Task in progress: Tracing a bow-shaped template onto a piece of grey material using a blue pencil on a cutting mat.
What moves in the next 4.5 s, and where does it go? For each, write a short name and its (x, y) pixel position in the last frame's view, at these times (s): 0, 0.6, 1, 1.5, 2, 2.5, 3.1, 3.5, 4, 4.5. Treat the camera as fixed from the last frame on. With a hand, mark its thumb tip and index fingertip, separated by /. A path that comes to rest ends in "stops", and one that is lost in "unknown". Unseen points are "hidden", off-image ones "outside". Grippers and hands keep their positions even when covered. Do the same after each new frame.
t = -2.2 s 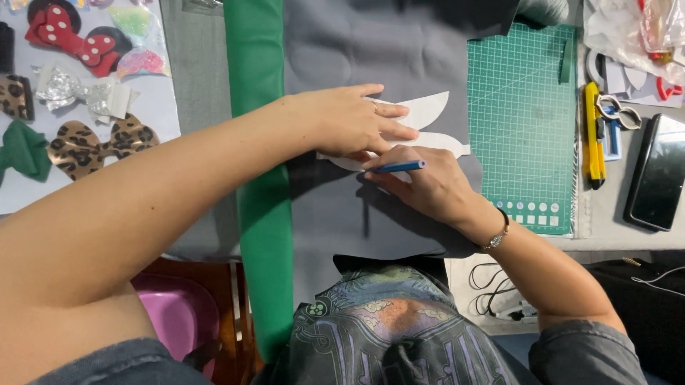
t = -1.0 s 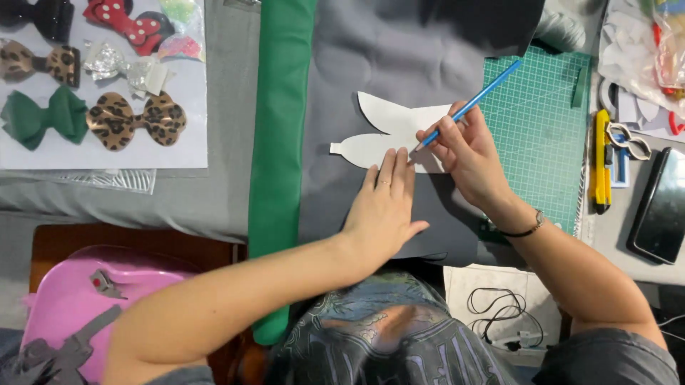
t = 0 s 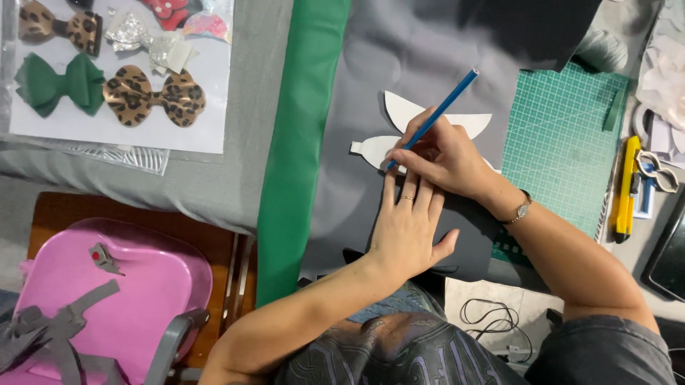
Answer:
blue pencil: (431, 120) (411, 107) (415, 108) (414, 109) (411, 97) (405, 115) (434, 93) (423, 105) (412, 114) (411, 121)
left hand: (458, 231)/(441, 179) (453, 233)/(440, 181) (449, 230)/(438, 182) (446, 229)/(436, 184) (441, 222)/(435, 176) (438, 219)/(431, 180) (439, 217)/(430, 176) (427, 212)/(408, 179) (424, 216)/(410, 179) (421, 216)/(410, 178)
right hand: (390, 158)/(402, 141) (373, 147)/(384, 131) (372, 145)/(383, 129) (371, 140)/(385, 126) (368, 133)/(381, 118) (364, 140)/(379, 127) (382, 113)/(398, 103) (375, 123)/(391, 116) (367, 129)/(384, 122) (363, 132)/(376, 126)

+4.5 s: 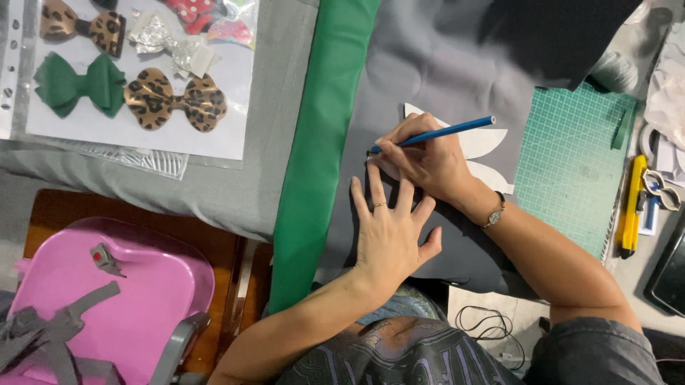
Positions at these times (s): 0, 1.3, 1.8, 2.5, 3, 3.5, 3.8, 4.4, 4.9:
blue pencil: (431, 135) (465, 118) (498, 120) (499, 144) (489, 145) (451, 134) (435, 131) (480, 129) (442, 127)
left hand: (435, 228)/(426, 191) (458, 232)/(428, 186) (455, 230)/(445, 185) (447, 226)/(448, 183) (448, 225)/(447, 188) stops
right hand: (383, 144)/(396, 139) (419, 114)/(436, 108) (456, 128)/(472, 118) (447, 141)/(467, 144) (438, 145)/(458, 142) (404, 141)/(419, 137) (392, 143)/(404, 137) (430, 135)/(449, 132) (396, 141)/(412, 135)

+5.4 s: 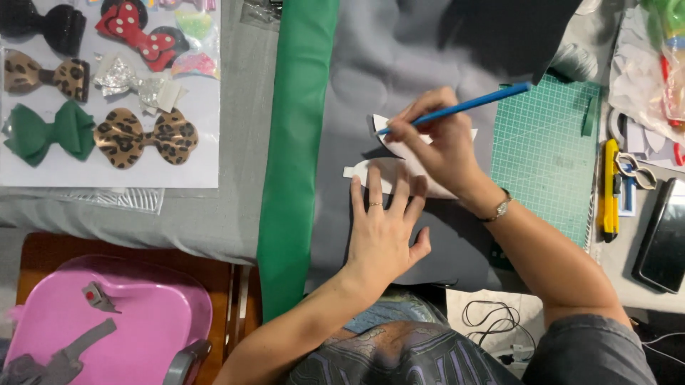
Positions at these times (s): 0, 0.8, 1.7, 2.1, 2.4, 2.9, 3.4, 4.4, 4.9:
blue pencil: (453, 109) (452, 116) (424, 104) (417, 94) (417, 91) (421, 87) (424, 81) (580, 100) (511, 125)
left hand: (423, 228)/(423, 183) (430, 225)/(426, 179) (451, 201)/(426, 159) (444, 203)/(425, 156) (443, 204)/(425, 158) (440, 199)/(424, 165) (440, 201)/(423, 168) (436, 182)/(438, 151) (432, 180)/(442, 146)
right hand: (391, 128)/(406, 118) (414, 141)/(430, 129) (394, 134)/(407, 121) (385, 127)/(399, 111) (382, 121)/(396, 105) (381, 110)/(398, 99) (380, 100)/(399, 89) (527, 107)/(541, 100) (468, 146)/(491, 133)

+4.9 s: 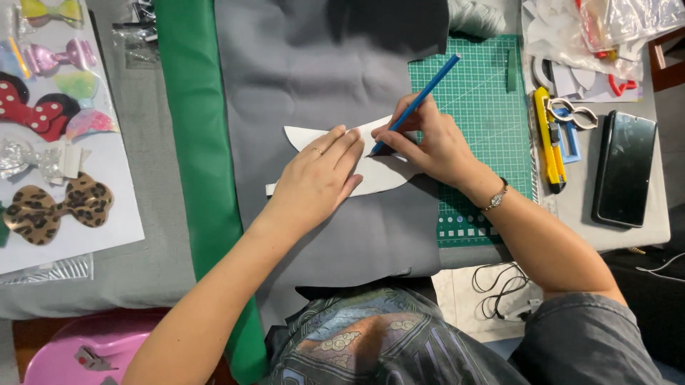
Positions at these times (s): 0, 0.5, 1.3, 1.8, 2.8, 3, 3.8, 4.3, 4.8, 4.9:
blue pencil: (414, 105) (408, 106) (406, 72) (409, 53) (409, 63) (392, 74) (391, 92) (425, 81) (445, 75) (448, 75)
left hand: (363, 175)/(362, 140) (364, 177)/(370, 138) (361, 176)/(382, 136) (363, 176)/(375, 144) (364, 170)/(377, 145) (359, 176)/(375, 150) (366, 177)/(377, 150) (366, 177)/(377, 148) (370, 181)/(390, 127) (370, 182)/(389, 127)
right hand: (380, 136)/(399, 118) (378, 138)/(393, 119) (387, 116)/(400, 92) (391, 100)/(406, 76) (373, 96)/(389, 81) (363, 101)/(376, 89) (355, 118)/(372, 103) (386, 106)/(405, 93) (407, 97)/(421, 88) (408, 95)/(422, 87)

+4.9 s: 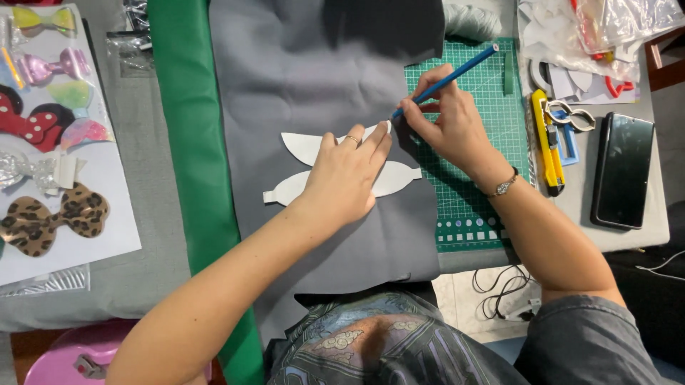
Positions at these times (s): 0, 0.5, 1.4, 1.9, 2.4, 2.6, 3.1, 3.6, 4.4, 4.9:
blue pencil: (444, 81) (428, 79) (387, 112) (345, 116) (311, 113) (312, 114) (319, 102) (316, 99) (479, 134) (451, 276)
white bow-shaped template: (340, 165) (340, 165) (340, 165) (340, 165) (340, 165) (340, 165) (340, 165) (340, 165) (339, 162) (374, 245)
left hand: (368, 187)/(387, 132) (368, 189)/(377, 138) (337, 191)/(342, 155) (336, 193)/(337, 165) (335, 193)/(335, 171) (334, 193)/(335, 171) (333, 194)/(334, 173) (335, 194)/(336, 171) (336, 206)/(329, 168) (375, 288)/(383, 257)
right hand: (404, 101)/(419, 93) (385, 102)/(401, 92) (349, 127)/(364, 117) (314, 130)/(322, 121) (283, 129)/(290, 121) (282, 130)/(289, 121) (288, 121)/(299, 112) (281, 122)/(292, 112) (451, 104)/(447, 89) (399, 265)/(393, 260)

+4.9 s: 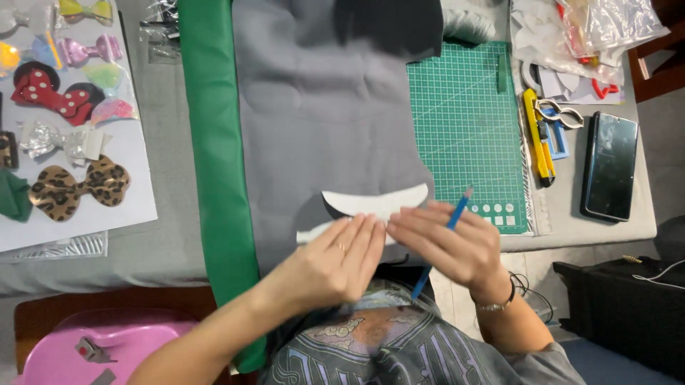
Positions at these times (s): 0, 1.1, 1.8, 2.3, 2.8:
blue pencil: (442, 244) (519, 323) (550, 316) (654, 247) outside
white bow-shaped template: (372, 219) (404, 299) (412, 302) (511, 213) (595, 94)
left hand: (372, 252)/(380, 226) (348, 321)/(355, 319) (340, 332)/(338, 321) (282, 315)/(279, 307) (192, 285)/(184, 269)
right hand: (395, 235)/(389, 229) (463, 320)/(466, 308) (512, 314)/(497, 304) (611, 203)/(612, 213) (663, 123)/(670, 136)

